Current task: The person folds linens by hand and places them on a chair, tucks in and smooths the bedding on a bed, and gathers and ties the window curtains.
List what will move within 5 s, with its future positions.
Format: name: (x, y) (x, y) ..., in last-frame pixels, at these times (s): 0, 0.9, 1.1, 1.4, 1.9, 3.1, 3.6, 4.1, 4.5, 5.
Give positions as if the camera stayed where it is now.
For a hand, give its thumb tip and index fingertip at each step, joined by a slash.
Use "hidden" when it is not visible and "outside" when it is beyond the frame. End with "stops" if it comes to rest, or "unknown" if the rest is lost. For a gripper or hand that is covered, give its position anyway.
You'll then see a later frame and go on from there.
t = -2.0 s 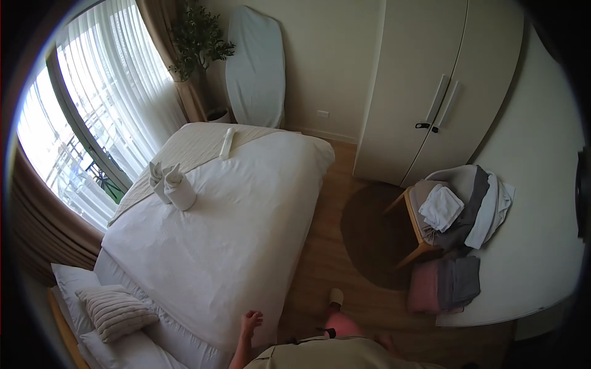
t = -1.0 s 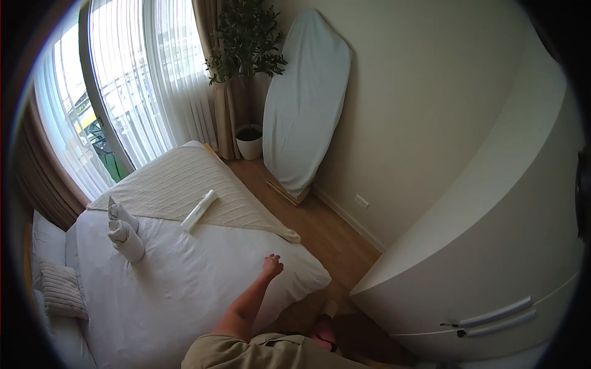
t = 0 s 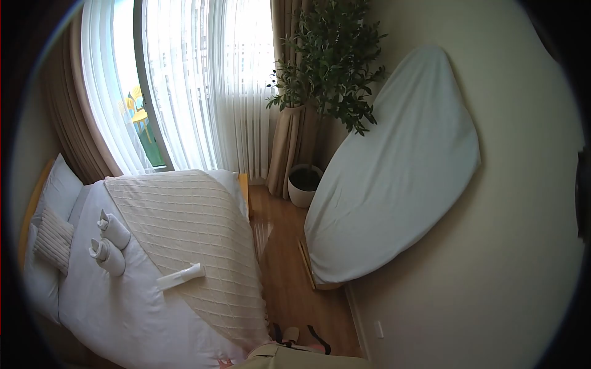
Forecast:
beige curtain: (70, 115) (70, 115) (70, 115) (70, 115) (70, 115) (70, 115) (80, 105) (72, 106) (73, 109) (69, 112)
left hand: (240, 366)/(238, 357) (248, 212)/(246, 216) (240, 182)/(238, 184) (243, 139)/(241, 141) (222, 95)/(209, 93) (110, 115)/(106, 113) (89, 117)/(82, 119) (78, 124)/(72, 125) (77, 126)/(74, 126) (62, 135)/(58, 137)
right hand: (344, 362)/(342, 363) (284, 150)/(283, 151) (278, 127)/(277, 127) (271, 111)/(272, 107) (264, 105)/(268, 100) (118, 93)/(118, 89) (89, 111)/(89, 105) (81, 124)/(85, 113) (85, 126)/(84, 125) (75, 137)/(75, 132)

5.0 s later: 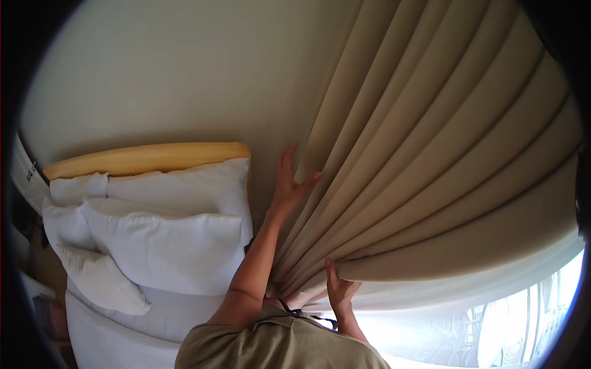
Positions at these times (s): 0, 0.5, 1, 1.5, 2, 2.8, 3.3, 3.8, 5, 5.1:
beige curtain: (425, 157) (434, 161) (436, 189) (429, 198) (428, 175) (433, 168) (447, 124) (439, 113) (507, 189) (509, 197)
left hand: (313, 166)/(297, 146) (325, 154)/(322, 148) (328, 236)/(333, 224) (345, 237)/(344, 210) (338, 208)/(341, 194) (327, 246)/(337, 241) (350, 151)/(339, 134) (331, 159)/(329, 141) (359, 179)/(360, 176) (350, 159)/(351, 153)
right hand: (329, 260)/(348, 252) (362, 247)/(366, 244) (341, 263)/(343, 263) (337, 262)/(343, 264) (360, 234)/(367, 236) (358, 234)/(360, 236) (354, 197)/(363, 197) (366, 178)/(372, 179) (377, 254)/(397, 252) (363, 257)/(378, 254)

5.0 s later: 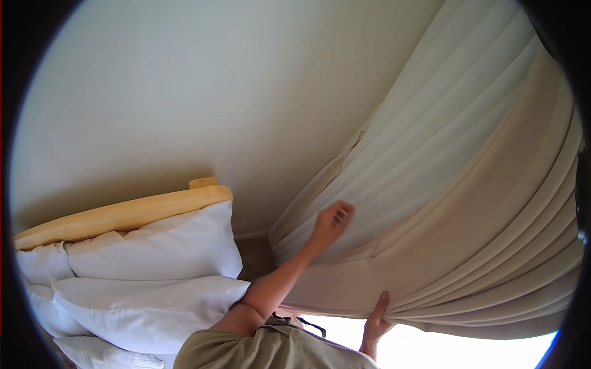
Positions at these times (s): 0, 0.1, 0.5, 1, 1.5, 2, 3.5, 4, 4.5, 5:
beige curtain: (489, 231) (490, 239) (486, 231) (440, 187) (416, 165) (355, 126) (305, 52) (299, 38) (307, 43) (324, 36)
beige fabric curtain tieback: (319, 183) (319, 183) (322, 172) (318, 208) (299, 273) (336, 240) (371, 209) (341, 170) (329, 165) (348, 167)
left hand: (350, 213)/(351, 209) (333, 185)/(334, 178) (318, 179)/(313, 174) (300, 226)/(299, 219) (284, 284)/(278, 274) (344, 264)/(339, 272) (291, 158)/(302, 154) (284, 157)/(293, 152) stops
right hand: (385, 294)/(398, 286) (374, 300)/(383, 292) (355, 306)/(357, 299) (348, 260)/(356, 254) (345, 248)/(351, 242) (292, 234)/(329, 207) (370, 219)/(374, 211) (352, 172)/(354, 168) (330, 113)/(333, 103) (368, 121)/(366, 123)

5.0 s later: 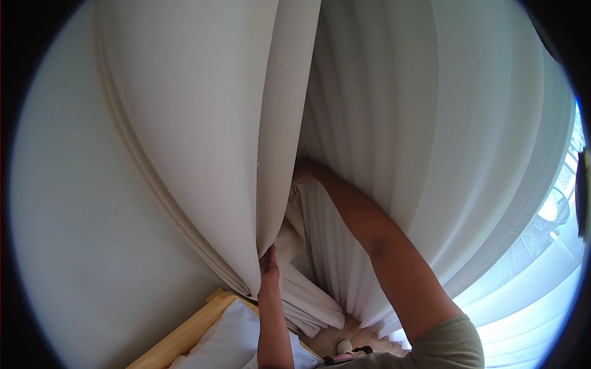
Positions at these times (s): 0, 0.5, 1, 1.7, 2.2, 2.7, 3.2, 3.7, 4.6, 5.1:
beige curtain: (217, 138) (216, 140) (218, 152) (275, 172) (311, 190) (311, 190) (294, 6) (250, 20) stops
beige fabric curtain tieback: (294, 226) (298, 231) (289, 243) (319, 267) (303, 287) (307, 278) outside stops
white sheer curtain: (452, 166) (452, 166) (452, 166) (452, 166) (452, 166) (452, 166) (452, 166) (452, 166) (467, 52) (335, 34)
left hand: (255, 250)/(259, 241) (258, 251)/(263, 243) (260, 255)/(264, 246) (285, 271)/(296, 266) (271, 285)/(258, 263) (285, 267)/(282, 262) (252, 141)/(216, 108) (257, 341)/(206, 333) unknown
right hand: (284, 178)/(288, 177) (276, 169)/(279, 164) (294, 207)/(306, 203) (315, 253)/(308, 256) (347, 284)/(350, 280) (336, 290)/(338, 288) (265, 160)/(346, 32) (272, 339)/(221, 337) unknown

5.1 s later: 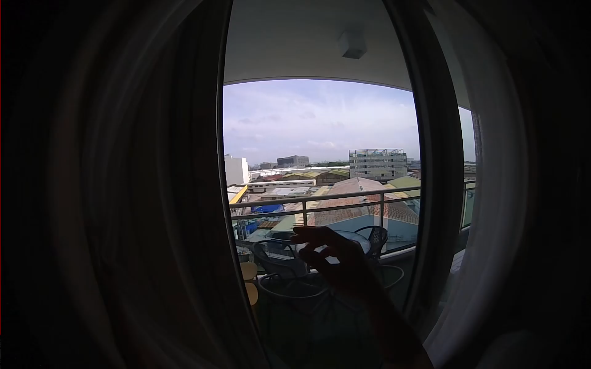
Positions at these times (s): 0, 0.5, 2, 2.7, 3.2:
white sheer curtain: (125, 194) (157, 306) hidden hidden hidden
white sheer curtain: (494, 203) (494, 203) (517, 212) (523, 203) (530, 189)
left hand: (97, 252)/(87, 232) (101, 305)/(80, 295) (458, 340)/(456, 339) (514, 262)/(513, 257) (527, 214)/(520, 204)
right hand: (303, 252)/(298, 228) (327, 299)/(326, 285) (515, 207)/(516, 208) (526, 190)/(527, 191) (523, 194)/(524, 195)

